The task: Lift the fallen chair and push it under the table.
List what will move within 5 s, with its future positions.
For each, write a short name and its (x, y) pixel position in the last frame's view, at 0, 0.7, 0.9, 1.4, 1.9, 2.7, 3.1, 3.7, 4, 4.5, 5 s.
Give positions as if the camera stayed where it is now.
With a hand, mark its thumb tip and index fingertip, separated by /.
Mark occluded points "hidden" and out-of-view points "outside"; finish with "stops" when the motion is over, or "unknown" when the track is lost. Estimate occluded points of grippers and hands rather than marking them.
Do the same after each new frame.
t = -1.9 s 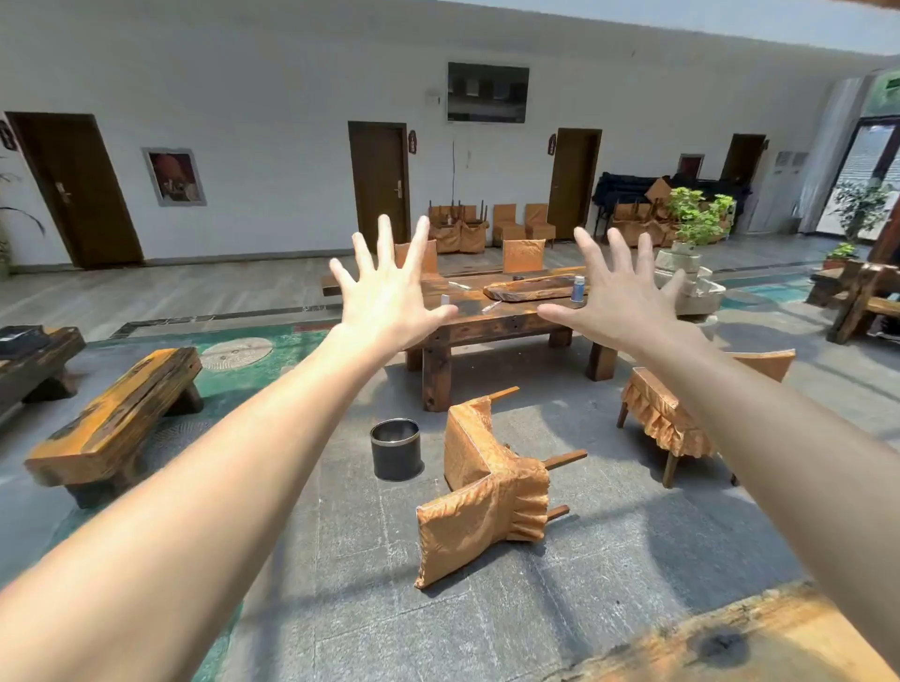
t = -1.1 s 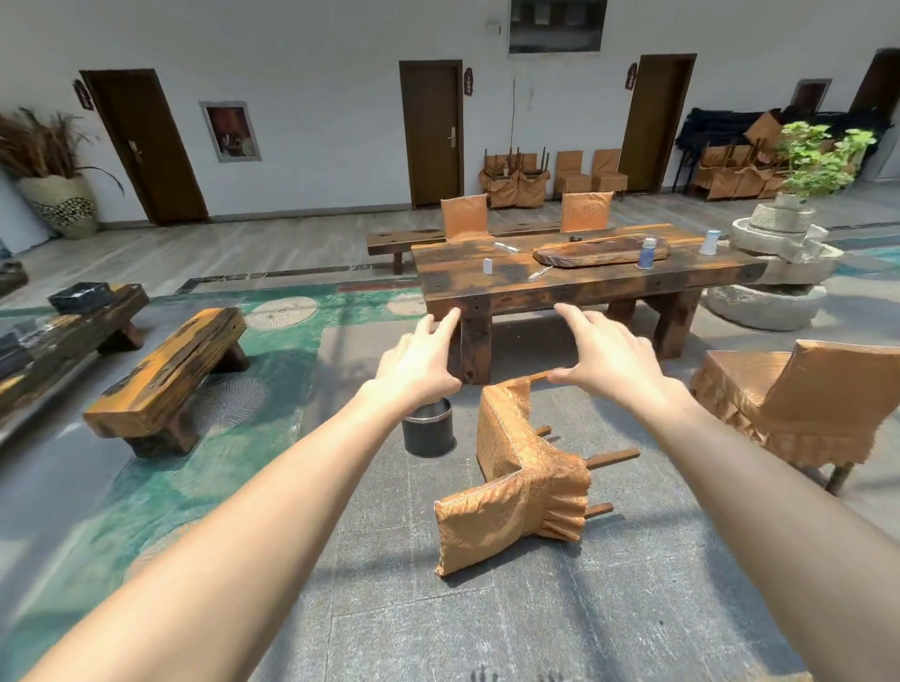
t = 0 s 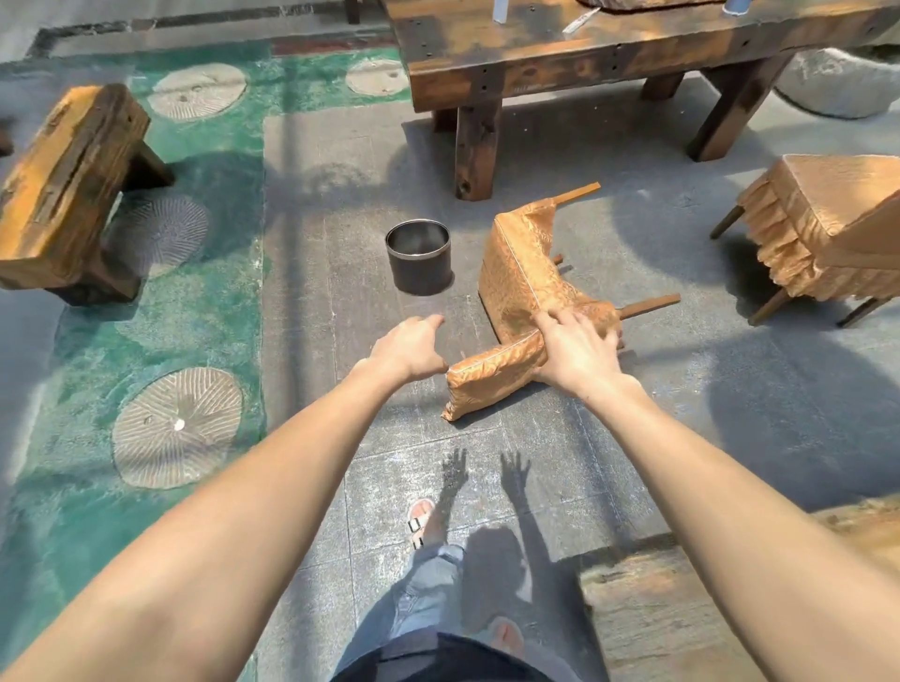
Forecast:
chair with orange cover: (532, 309) (532, 309) (532, 309) (539, 330) (561, 307) (618, 259) (644, 235) (683, 223) (702, 221) (711, 207) (700, 193)
left hand: (443, 367)/(440, 316) (415, 369)/(412, 332) (412, 360)/(402, 343) (418, 405)/(414, 367) (455, 400)/(447, 361) (602, 318)/(607, 296) (661, 257)/(676, 235) (750, 223)/(752, 199) (790, 202)/(789, 180) (798, 197)/(788, 179) (771, 159)/(748, 163)
right hand: (533, 374)/(537, 318) (488, 375)/(485, 332) (476, 379)/(460, 343) (468, 379)/(460, 368) (516, 349)/(515, 344) (694, 242)/(688, 228) (737, 206)/(716, 199) (829, 172)/(793, 168) (861, 164)/(821, 160) (855, 171)/(830, 160) (820, 161)/(801, 153)

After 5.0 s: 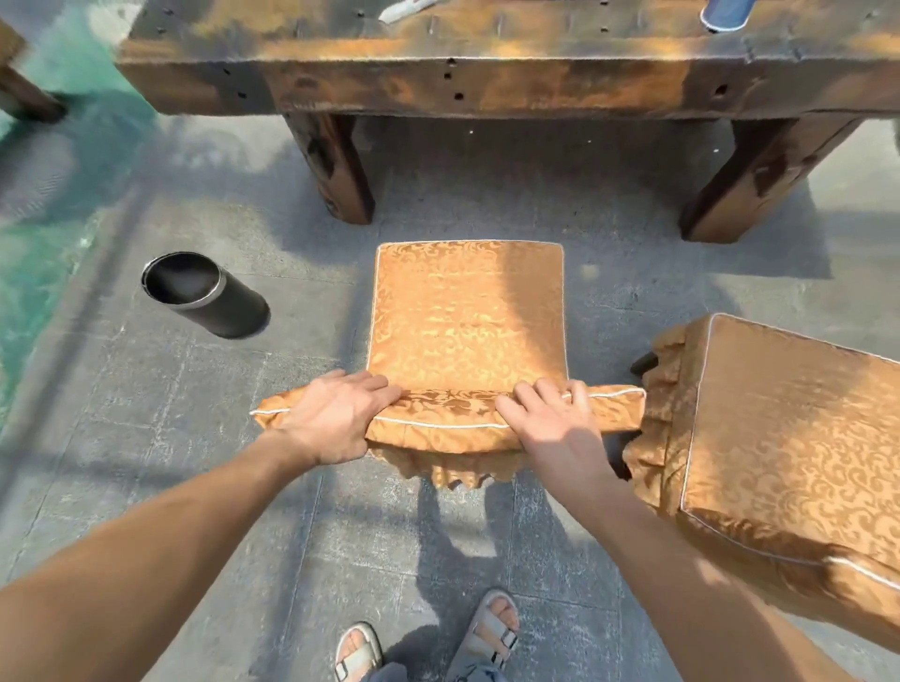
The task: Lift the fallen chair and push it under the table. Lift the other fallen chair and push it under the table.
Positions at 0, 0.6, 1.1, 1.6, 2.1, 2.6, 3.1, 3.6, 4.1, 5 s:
chair with orange cover: (464, 366) (435, 277) (417, 210) (427, 185) (402, 145) (403, 136) (412, 148) stops
chair with orange cover: (787, 464) (787, 464) (787, 464) (787, 464) (787, 464) (787, 464) (787, 464) (787, 464) (787, 464) (793, 485)
left hand: (387, 432)/(395, 403) (370, 308)/(368, 288) (333, 209)/(341, 189) (354, 146)/(367, 130) (321, 75)/(336, 60) (324, 72)/(335, 52) (380, 128)/(390, 46) (673, 444)/(724, 315) outside outside
right hand: (550, 443)/(510, 417) (511, 280)/(480, 266) (477, 196)/(447, 177) (482, 142)/(461, 119) (436, 97)/(418, 63) (436, 81)/(427, 39) (464, 134)/(467, 67) outside outside outside

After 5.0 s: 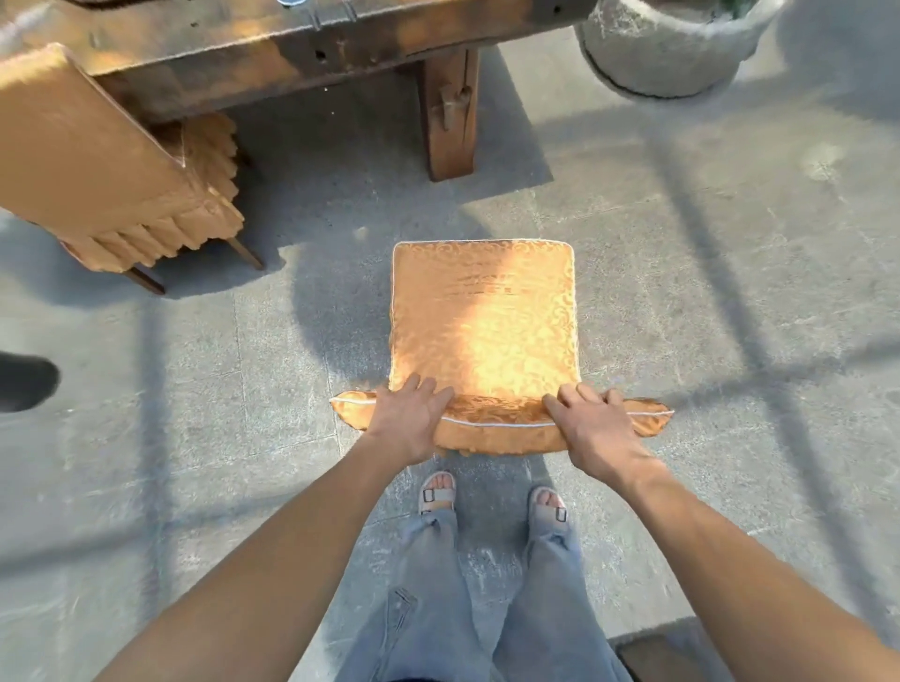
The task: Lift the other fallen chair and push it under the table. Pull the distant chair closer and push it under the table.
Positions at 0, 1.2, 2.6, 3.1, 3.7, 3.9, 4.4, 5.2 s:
chair with orange cover: (485, 359) (379, 251) (321, 137) (311, 124) (297, 122) (293, 123) (280, 120) (280, 120)
left hand: (429, 446)/(448, 396) (325, 280)/(319, 255) (237, 81)/(240, 56) (234, 66)/(234, 46) (234, 75)/(231, 52) (235, 74)/(227, 48) outside outside
right hand: (584, 432)/(547, 401) (435, 242)/(404, 219) (345, 43)/(319, 34) (338, 28)/(313, 16) (341, 37)/(310, 15) (336, 36)/(310, 16) outside outside

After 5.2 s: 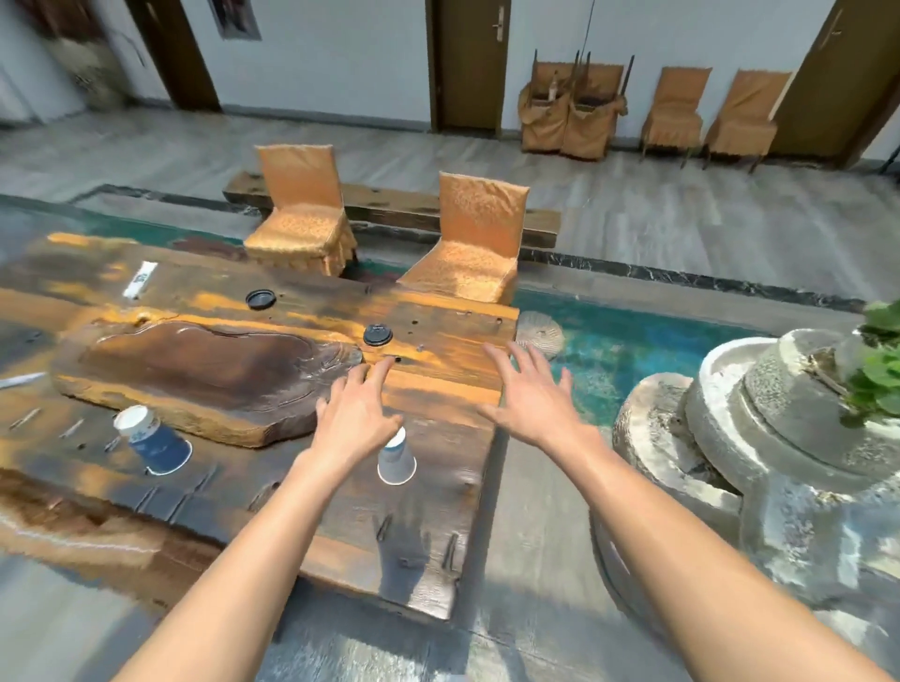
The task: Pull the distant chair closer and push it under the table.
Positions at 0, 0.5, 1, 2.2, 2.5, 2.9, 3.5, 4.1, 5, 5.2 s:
chair with orange cover: (471, 253) (471, 253) (471, 253) (471, 253) (471, 253) (471, 253) (470, 250) (448, 265) (376, 299) (372, 304)
left hand: (400, 417)/(391, 355) (462, 307)/(446, 279) (495, 236)/(481, 220) (531, 176)/(517, 178) (520, 176)/(504, 179) (518, 177)/(501, 189) (520, 196)/(506, 194) (492, 209)/(479, 206) (417, 236)/(406, 235) (410, 240)/(398, 234)
right hand: (475, 401)/(488, 339) (528, 289)/(532, 247) (545, 216)/(550, 204) (558, 154)/(542, 150) (536, 151)/(519, 151) (502, 159)/(486, 162) (479, 179)/(473, 188) (456, 193)/(456, 199) (372, 222)/(372, 229) (359, 229)/(362, 236)

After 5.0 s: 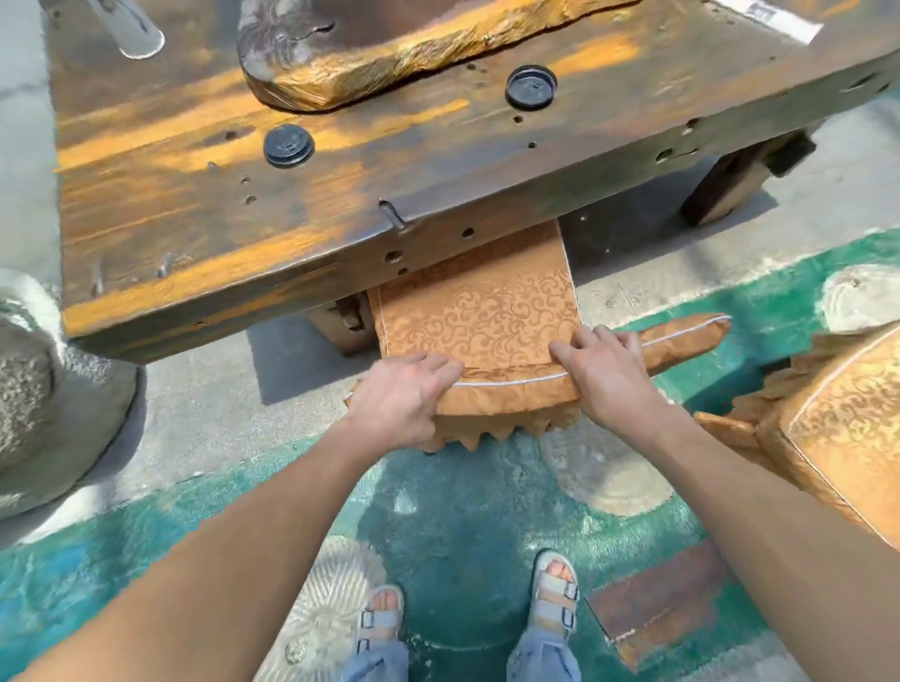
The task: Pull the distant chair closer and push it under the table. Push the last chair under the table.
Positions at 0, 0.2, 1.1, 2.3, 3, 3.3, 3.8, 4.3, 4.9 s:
chair with orange cover: (485, 337) (481, 322) (476, 286) (489, 279) stops
chair with orange cover: (844, 422) (844, 422) (844, 422) (844, 422) (844, 422) (844, 422) (844, 422) outside outside
left hand: (421, 413)/(444, 384) (416, 373)/(443, 345) (419, 271)/(422, 244) (860, 349)/outside outside outside outside outside outside
right hand: (592, 381)/(562, 357) (583, 321)/(548, 305) (549, 215)/(517, 199) outside outside outside outside outside outside

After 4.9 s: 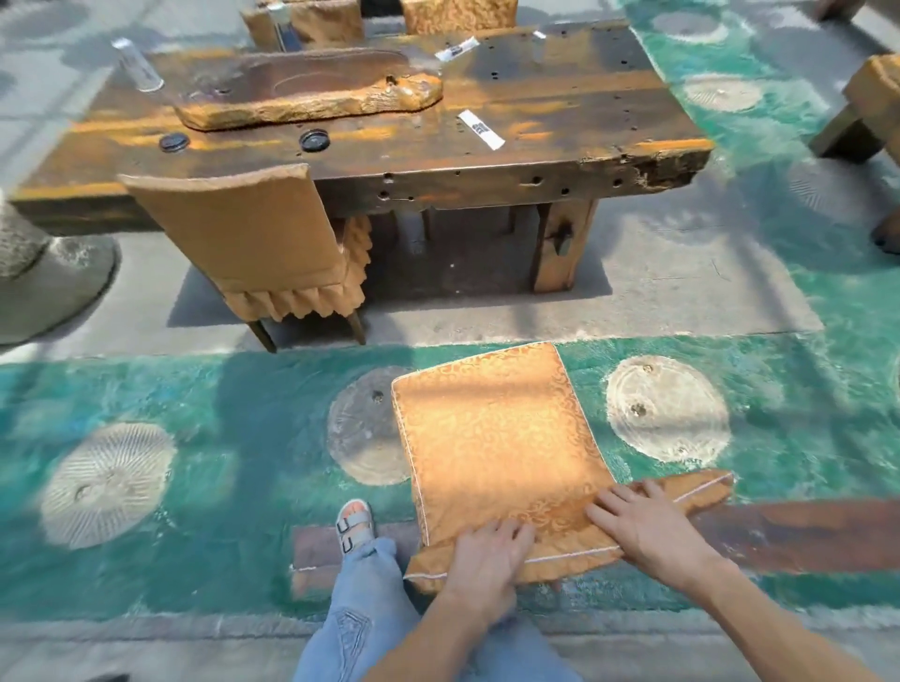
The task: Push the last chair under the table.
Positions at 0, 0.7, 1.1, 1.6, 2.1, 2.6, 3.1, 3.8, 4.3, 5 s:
chair with orange cover: (513, 471) (461, 342) (462, 293) (432, 258) (426, 228) (434, 195) (434, 195) (433, 188) (430, 178) (377, 159)
left hand: (496, 583)/(522, 535) (425, 378)/(452, 349) (464, 319)/(477, 295) (397, 253)/(417, 233) (390, 213)/(407, 203) (397, 186)/(410, 175) (402, 189)/(417, 178) (405, 192)/(406, 180) (407, 177)/(409, 170) (288, 147)/(287, 132)
right hand: (657, 568)/(608, 530) (540, 370)/(505, 346) (551, 297)/(529, 285) (486, 257)/(467, 240) (471, 213)/(454, 199) (471, 184)/(456, 170) (473, 188)/(455, 170) (475, 185)/(448, 166) (466, 186)/(447, 176) (349, 138)/(352, 138)

